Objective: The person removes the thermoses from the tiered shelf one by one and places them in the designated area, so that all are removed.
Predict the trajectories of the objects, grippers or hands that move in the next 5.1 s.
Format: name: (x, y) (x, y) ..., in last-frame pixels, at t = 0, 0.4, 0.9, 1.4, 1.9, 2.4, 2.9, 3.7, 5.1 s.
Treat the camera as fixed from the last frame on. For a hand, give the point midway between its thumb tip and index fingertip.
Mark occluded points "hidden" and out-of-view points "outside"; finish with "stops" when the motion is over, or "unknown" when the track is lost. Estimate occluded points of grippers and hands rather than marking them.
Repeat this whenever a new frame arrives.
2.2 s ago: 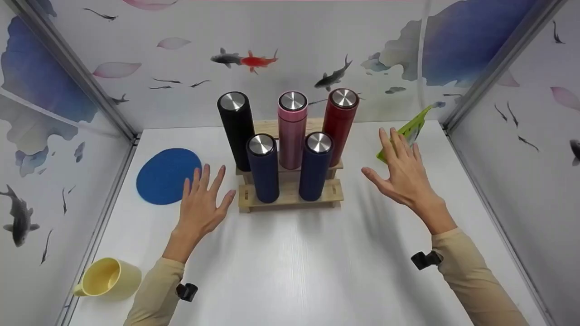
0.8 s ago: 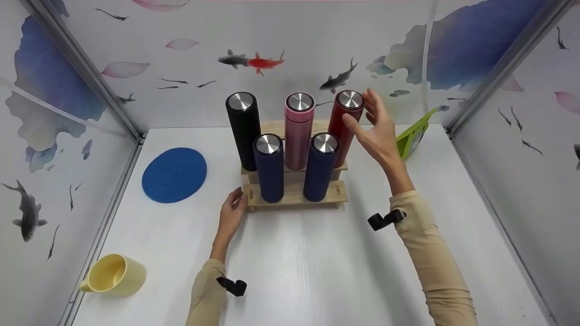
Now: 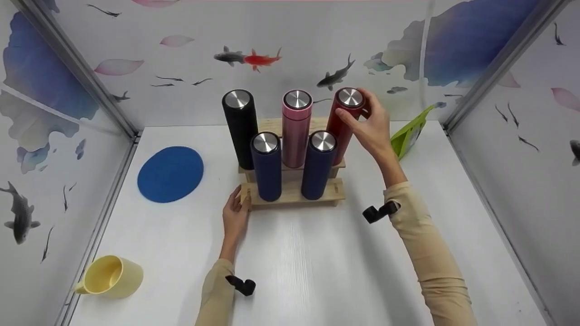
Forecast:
red thermos: (343, 125) (349, 126) (365, 129) (390, 132) (416, 141) (433, 146) (447, 152) (449, 162) (448, 161)
right hand: (351, 103) (359, 104) (380, 102) (406, 106) (434, 114) (454, 123) (471, 129) (477, 139) (482, 115)

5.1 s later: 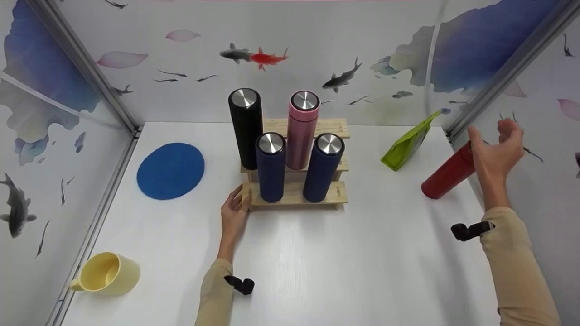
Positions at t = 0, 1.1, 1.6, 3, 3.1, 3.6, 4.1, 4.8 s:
pink thermos: (301, 129) (301, 129) (301, 129) (301, 129) (301, 129) (301, 129) (302, 128) (327, 124)
right hand: (490, 124) (438, 106) (414, 101) (324, 104) (320, 104) (308, 108) (311, 107) (340, 106)

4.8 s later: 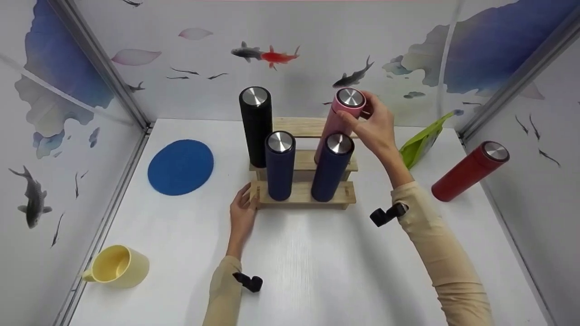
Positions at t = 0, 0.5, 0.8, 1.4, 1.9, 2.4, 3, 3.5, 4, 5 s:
pink thermos: (336, 124) (366, 131) (379, 133) (410, 144) (420, 156) (425, 166) (431, 169) stops
right hand: (350, 106) (380, 109) (398, 111) (428, 123) (441, 136) (447, 147) (451, 153) (454, 153) (464, 141) (421, 124)

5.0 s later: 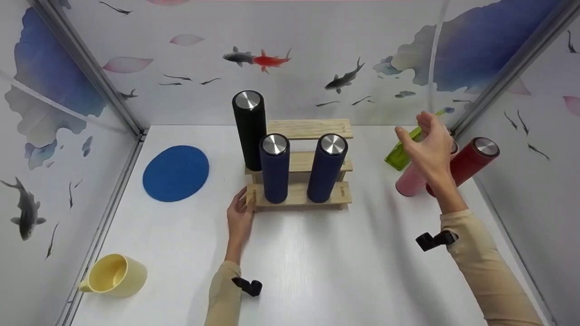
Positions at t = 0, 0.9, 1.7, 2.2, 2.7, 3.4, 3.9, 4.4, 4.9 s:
black thermos: (251, 129) (251, 129) (251, 129) (251, 129) (251, 129) (253, 130) (269, 124) (295, 121) (322, 118)
right hand: (412, 122) (350, 109) (301, 104) (276, 106) (258, 105) (257, 108) (279, 104) (306, 95) (337, 91)

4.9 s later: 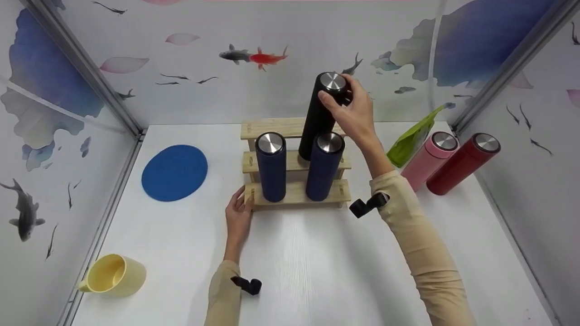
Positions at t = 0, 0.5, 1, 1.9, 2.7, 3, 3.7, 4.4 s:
black thermos: (320, 115) (345, 114) (369, 122) (386, 143) (386, 158) (386, 161) (385, 162) (388, 157)
right hand: (333, 88) (360, 85) (384, 91) (401, 115) (403, 135) (402, 138) (403, 141) (398, 129)

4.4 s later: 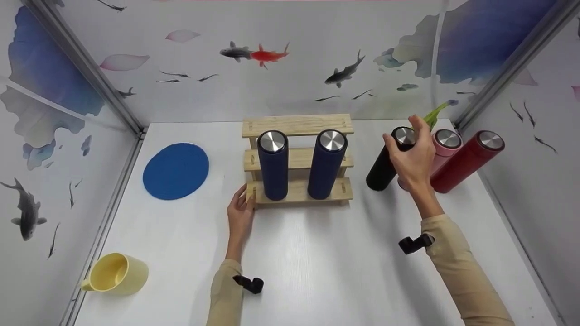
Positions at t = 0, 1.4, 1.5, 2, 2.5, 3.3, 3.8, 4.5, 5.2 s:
navy blue thermos: (326, 165) (326, 165) (326, 165) (326, 164) (326, 166) (330, 166) (338, 164) (361, 169) (385, 178)
right hand: (401, 127) (347, 137) (343, 138) (332, 143) (331, 147) (340, 148) (351, 145) (378, 148) (404, 156)

